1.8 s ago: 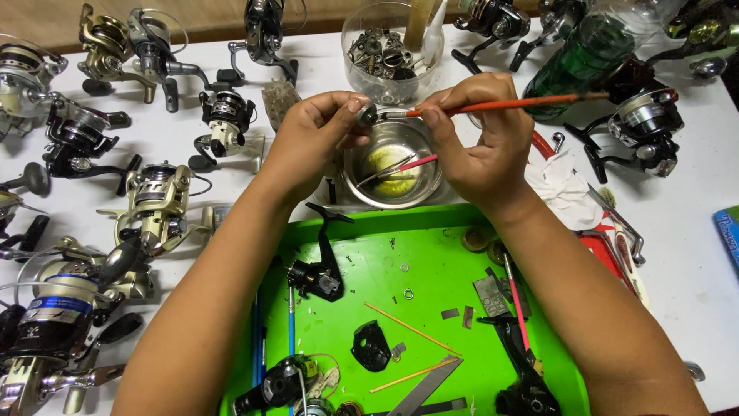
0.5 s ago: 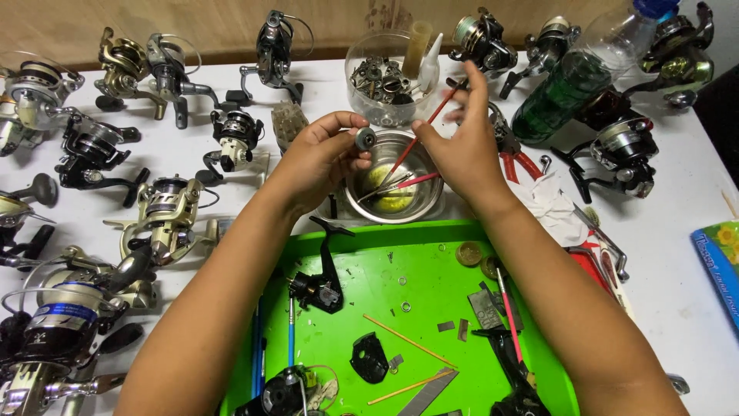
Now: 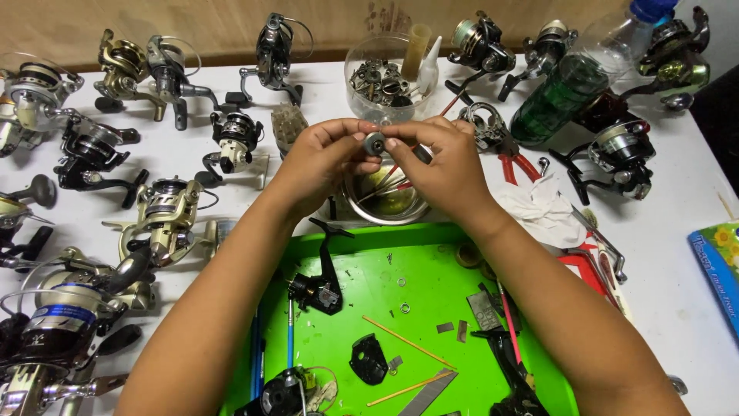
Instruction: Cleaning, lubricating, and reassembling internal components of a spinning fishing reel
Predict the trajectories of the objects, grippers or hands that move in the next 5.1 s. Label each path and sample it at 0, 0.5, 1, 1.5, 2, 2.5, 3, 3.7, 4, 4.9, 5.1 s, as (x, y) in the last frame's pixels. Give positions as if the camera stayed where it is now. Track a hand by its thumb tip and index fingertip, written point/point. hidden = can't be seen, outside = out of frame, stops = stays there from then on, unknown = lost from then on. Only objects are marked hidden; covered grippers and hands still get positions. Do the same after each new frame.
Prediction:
small round metal gear: (375, 143) (378, 142) (377, 139) (362, 134) (304, 104) (293, 96) (298, 85) (371, 140) (377, 159) (378, 175) (377, 177)
stained off-white rag: hidden hidden hidden hidden (283, 171) (309, 180) (325, 139) (380, 181) (392, 215) (400, 226) (393, 227)
left hand: (365, 137)/(375, 131) (374, 144)/(380, 135) (376, 143)/(379, 129) (365, 147)/(369, 123) (300, 113)/(305, 95) (288, 100)/(294, 78) (292, 92)/(300, 67) (377, 161)/(373, 120) (382, 179)/(373, 140) (375, 191)/(371, 156) (376, 195)/(374, 161)
right hand: (387, 143)/(383, 130) (391, 140)/(384, 128) (391, 142)/(384, 131) (431, 118)/(427, 97) (469, 157)/(460, 143) (295, 167)/(324, 166) (326, 109)/(338, 118) (390, 162)/(384, 159) (390, 172)/(393, 166) (388, 180)/(390, 169) (385, 187)/(388, 174)

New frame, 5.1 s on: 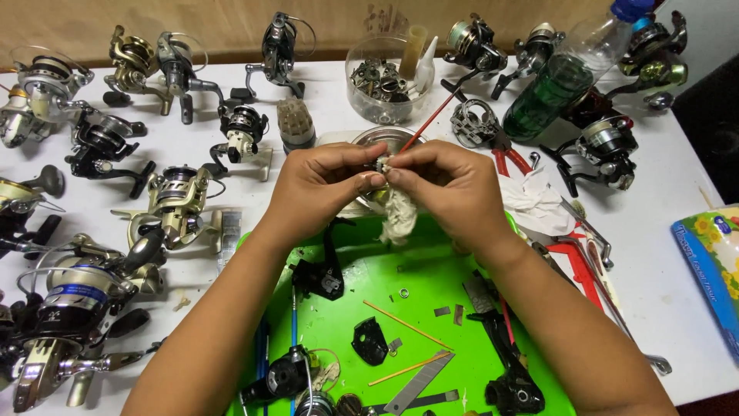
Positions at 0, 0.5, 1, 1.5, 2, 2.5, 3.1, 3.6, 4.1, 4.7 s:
stained off-white rag: (398, 208) (399, 201) (404, 200) (413, 201) (405, 204) (395, 202) (398, 204) (390, 208) (385, 195) (377, 200)
left hand: (380, 184)/(378, 151) (376, 173)/(376, 140) (376, 172)/(382, 146) (374, 170)/(385, 147) (374, 172)/(383, 150) (367, 167)/(374, 142) (379, 176)/(383, 150) (371, 169)/(375, 143) (370, 160)/(375, 135) (381, 164)/(373, 137)
right hand: (389, 174)/(392, 161) (389, 163)/(390, 150) (394, 167)/(390, 154) (404, 162)/(402, 130) (392, 169)/(387, 155) (395, 173)/(392, 165) (398, 163)/(395, 160) (389, 170)/(390, 163) (392, 159)/(391, 149) (391, 168)/(394, 158)

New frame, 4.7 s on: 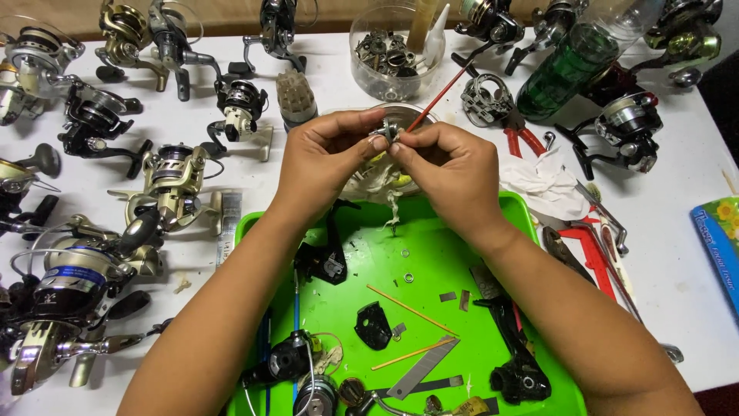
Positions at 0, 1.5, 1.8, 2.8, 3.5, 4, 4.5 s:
small round metal gear: (388, 133) (394, 150) (392, 146) (383, 135) (375, 129) (374, 124) (387, 142)
stained off-white rag: (382, 180) (393, 188) (391, 187) (401, 156) (394, 156) (391, 153) (398, 162)
left hand: (386, 142)/(378, 112) (389, 162)/(392, 137) (387, 161)/(385, 133) (372, 133)/(380, 123) (364, 126)/(374, 114) (375, 130)/(369, 106) (402, 160)/(388, 105)
right hand: (397, 146)/(401, 135) (398, 154)/(396, 142) (396, 156)/(394, 138) (418, 124)/(416, 107) (402, 140)/(401, 124) (401, 143)/(400, 128) (400, 147)/(399, 134)

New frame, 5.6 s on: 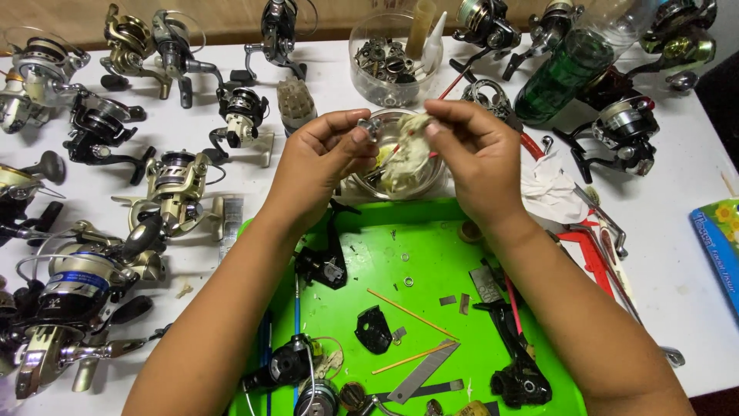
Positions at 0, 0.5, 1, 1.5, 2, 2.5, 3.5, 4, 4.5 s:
small round metal gear: (367, 129) (388, 145) (390, 150) (387, 154) (387, 165) (393, 152) (389, 152) (387, 141) (384, 147)
stained off-white rag: (406, 154) (398, 174) (401, 170) (396, 170) (399, 178) (406, 173) (410, 167) (401, 173) (408, 160)
left hand: (366, 132)/(365, 117) (380, 144)/(387, 126) (382, 146)/(389, 137) (383, 149)/(390, 137) (379, 157)/(383, 154) (382, 153)/(391, 136) (378, 146)/(385, 137) (384, 151)/(386, 128) (374, 139)/(386, 132)
right hand: (426, 131)/(424, 109) (402, 152)/(396, 133) (401, 148)/(393, 140) (395, 156)/(387, 142) (403, 158)/(390, 147) (408, 155)/(401, 132) (408, 146)/(406, 125) (397, 150)/(397, 125) (400, 143)/(401, 119)

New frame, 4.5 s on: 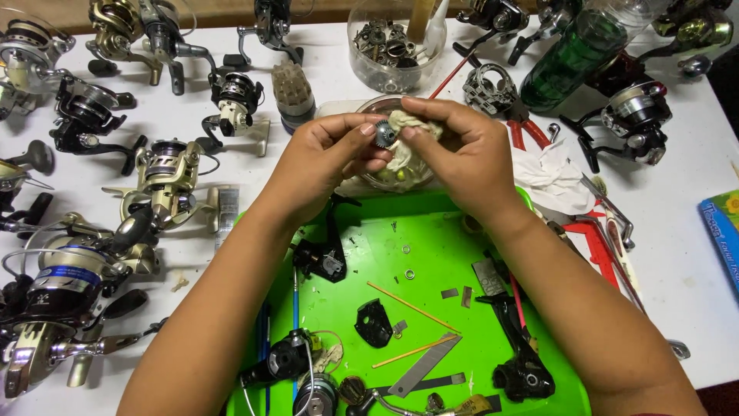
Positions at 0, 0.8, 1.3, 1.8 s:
small round metal gear: (385, 135) (385, 152) (393, 132) (384, 129)
stained off-white rag: (410, 149) (399, 173) (403, 164) (412, 157)
left hand: (374, 127)/(386, 120) (377, 141)/(386, 137) (385, 140)/(397, 116) (371, 129)/(386, 112)
right hand: (402, 131)/(402, 105) (394, 150)/(387, 138) (410, 136)/(405, 122) (417, 122)/(417, 113)

